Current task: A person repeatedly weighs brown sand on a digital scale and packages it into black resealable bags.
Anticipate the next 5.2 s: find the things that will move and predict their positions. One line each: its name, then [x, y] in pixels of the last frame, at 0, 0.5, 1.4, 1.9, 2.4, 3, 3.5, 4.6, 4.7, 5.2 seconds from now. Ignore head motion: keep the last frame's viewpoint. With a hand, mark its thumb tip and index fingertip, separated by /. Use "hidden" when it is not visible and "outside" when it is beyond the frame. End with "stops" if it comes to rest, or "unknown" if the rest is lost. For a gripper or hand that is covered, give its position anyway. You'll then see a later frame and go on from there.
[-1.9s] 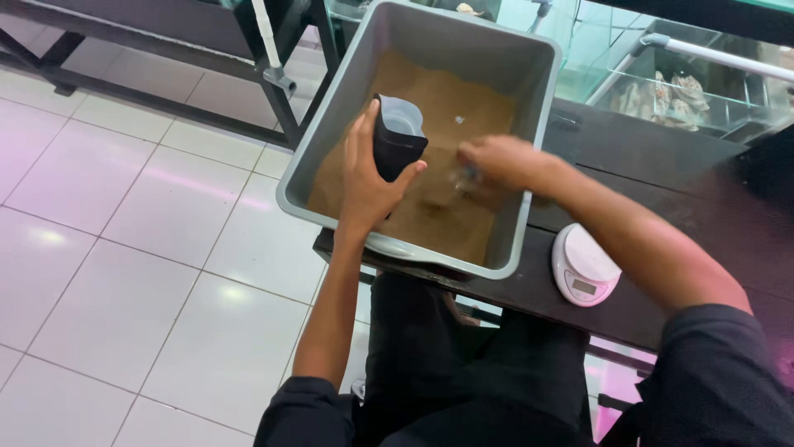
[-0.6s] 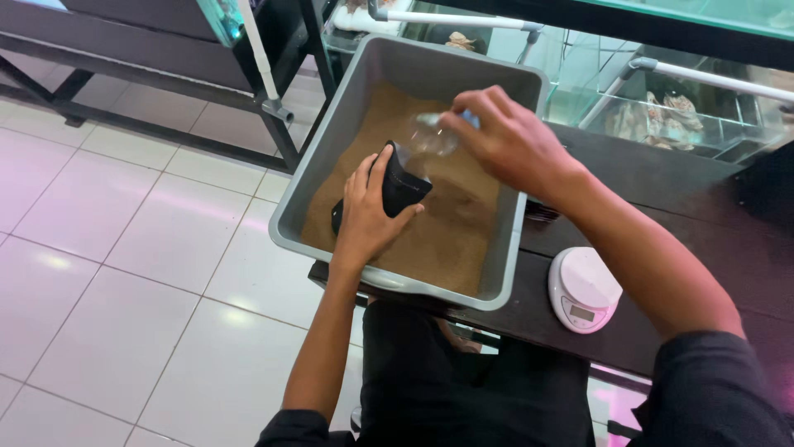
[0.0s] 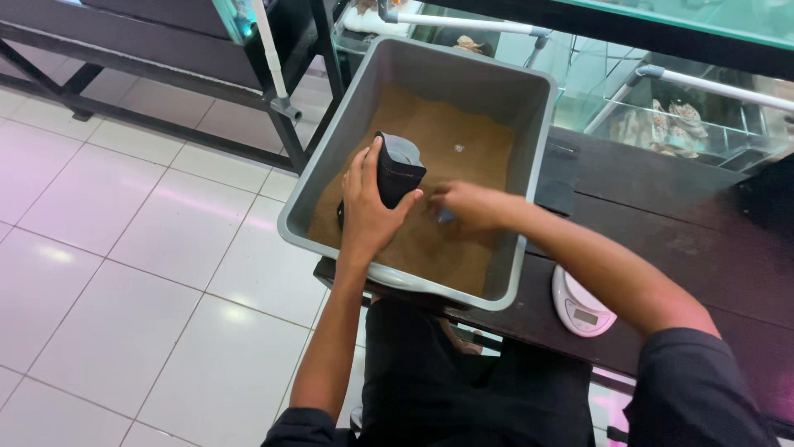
black resealable pouch: [397, 176] [411, 183] [403, 178] [407, 182] [403, 179] [405, 179] [405, 187] [396, 187] [397, 187] [400, 193]
clear bottle scoop with blue cap: [439, 214] [475, 129] [439, 223] [473, 125] [448, 144] [471, 190] [434, 144] [459, 212] [475, 189] [425, 147]
left hand: [420, 192]/[377, 137] [429, 203]/[399, 147] [426, 196]/[386, 139] [429, 201]/[392, 142] [425, 197]/[388, 140] [425, 197]/[387, 141] [428, 202]/[394, 143] [419, 200]/[380, 149] [420, 201]/[382, 149] [423, 210]/[389, 152]
right hand: [441, 238]/[435, 214] [500, 143]/[485, 111] [451, 246]/[436, 225] [496, 137]/[483, 108] [466, 138]/[458, 134] [476, 204]/[474, 177] [472, 147]/[449, 123] [468, 231]/[458, 208] [478, 197]/[469, 178] [453, 137]/[440, 132]

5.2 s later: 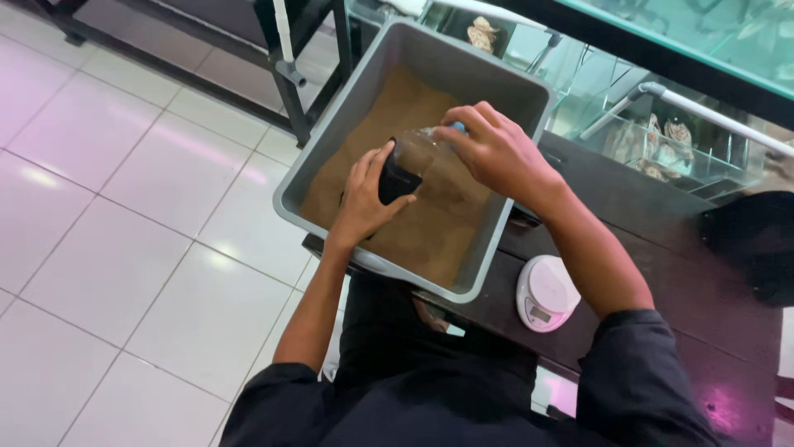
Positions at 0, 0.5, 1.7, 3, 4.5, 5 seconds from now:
clear bottle scoop with blue cap: [426, 145] [416, 215] [432, 146] [432, 126] [441, 161] [438, 194]
left hand: [416, 201]/[391, 141] [409, 189]/[377, 134] stops
right hand: [453, 140]/[442, 134] [422, 220]/[422, 215] [447, 141]/[437, 137] [445, 122]/[436, 119] [455, 149]/[445, 145] [446, 207]/[437, 184]

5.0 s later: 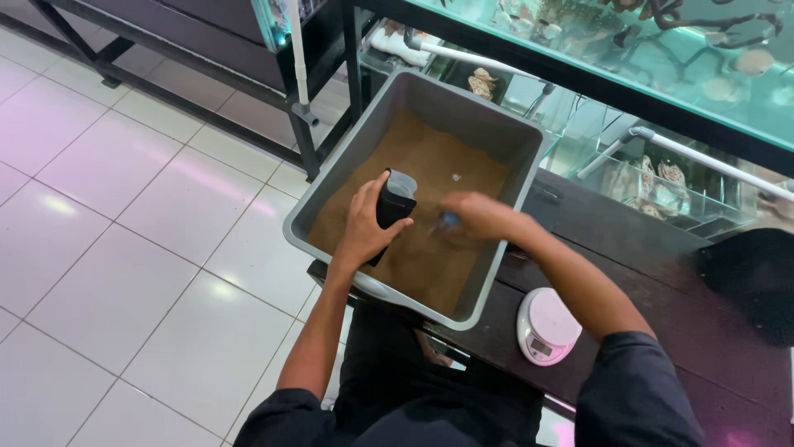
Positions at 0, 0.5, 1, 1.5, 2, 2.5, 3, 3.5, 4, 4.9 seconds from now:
clear bottle scoop with blue cap: [440, 226] [427, 160] [423, 243] [458, 185] [427, 160] [423, 264] [455, 174] [433, 157] [425, 259] [430, 151]
right hand: [448, 238]/[440, 217] [450, 157]/[438, 142] [434, 252]/[425, 247] [471, 192]/[460, 170] [454, 166]/[438, 152] [432, 277]/[424, 269] [475, 179]/[463, 159] [457, 161]/[438, 153] [432, 272]/[419, 253] [455, 151]/[440, 142]

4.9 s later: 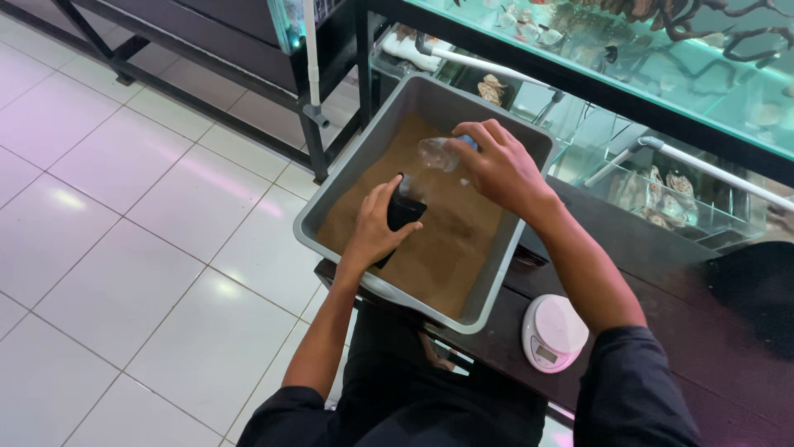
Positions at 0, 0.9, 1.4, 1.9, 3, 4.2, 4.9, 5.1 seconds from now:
clear bottle scoop with blue cap: [442, 153] [471, 178] [436, 159] [426, 259] [450, 172] [439, 157] [445, 241] [469, 194]
right hand: [466, 154]/[452, 145] [480, 186]/[469, 164] [458, 166]/[442, 150] [432, 274]/[426, 263] [466, 177]/[454, 164] [460, 161]/[447, 148] [447, 258]/[435, 234] [479, 202]/[469, 183]

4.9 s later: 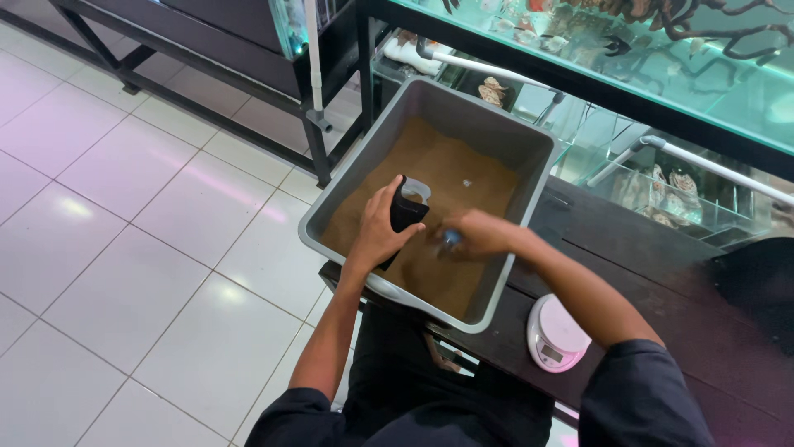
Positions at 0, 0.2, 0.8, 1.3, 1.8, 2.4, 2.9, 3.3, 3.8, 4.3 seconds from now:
black resealable pouch: [407, 212] [407, 212] [404, 214] [394, 209] [454, 195] [613, 271] [668, 355] [668, 385] [663, 380] [670, 381]
clear bottle scoop with blue cap: [447, 243] [470, 197] [452, 168] [431, 263] stops
left hand: [426, 227]/[399, 172] [426, 225]/[400, 171] [421, 225]/[398, 173] [409, 216]/[371, 166] [475, 212]/[423, 150] [652, 300]/[621, 218] [691, 380]/[692, 317] [660, 362]/[661, 334] [647, 352]/[647, 334] [658, 358]/[669, 360]
right hand: [449, 261]/[437, 237] [480, 205]/[470, 186] [472, 175]/[458, 162] [416, 253]/[415, 200] [438, 240]/[466, 181] [577, 294]/[621, 265] [637, 370]/[682, 351] [685, 421]/[707, 411] [685, 419]/[704, 409] [680, 395]/[682, 400]

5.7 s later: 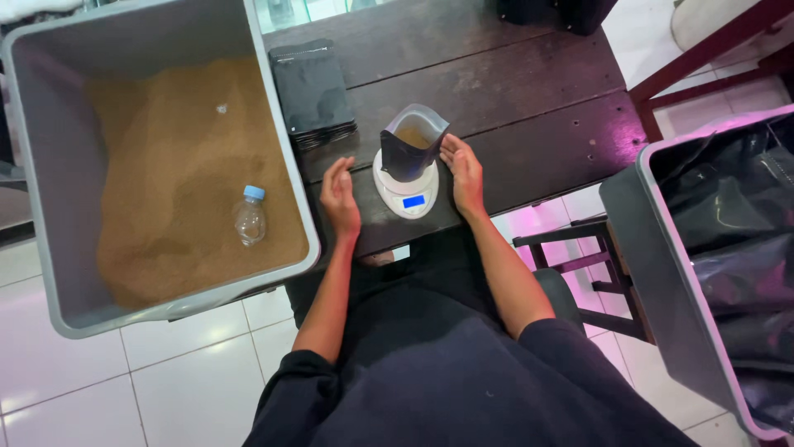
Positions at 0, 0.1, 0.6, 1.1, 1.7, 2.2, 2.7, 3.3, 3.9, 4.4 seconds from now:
black resealable pouch: [411, 147] [411, 147] [411, 147] [416, 144] [327, 127] [279, 148] [282, 146] [324, 122] [417, 130] [418, 147]
left hand: [345, 173]/[344, 158] [348, 173]/[346, 158] [356, 173]/[352, 157] [392, 153]/[391, 145] [317, 150]/[315, 149] [297, 164]/[284, 160] [301, 163]/[287, 158] [309, 153]/[304, 152] [388, 143]/[387, 139] [374, 161]/[366, 143]
right hand: [461, 148]/[449, 134] [452, 151]/[446, 136] [442, 153]/[441, 138] [432, 157]/[437, 154] [360, 174]/[382, 115] [309, 171]/[310, 117] [311, 167]/[309, 113] [359, 169]/[368, 119] [413, 173]/[426, 133] [453, 152]/[455, 128]

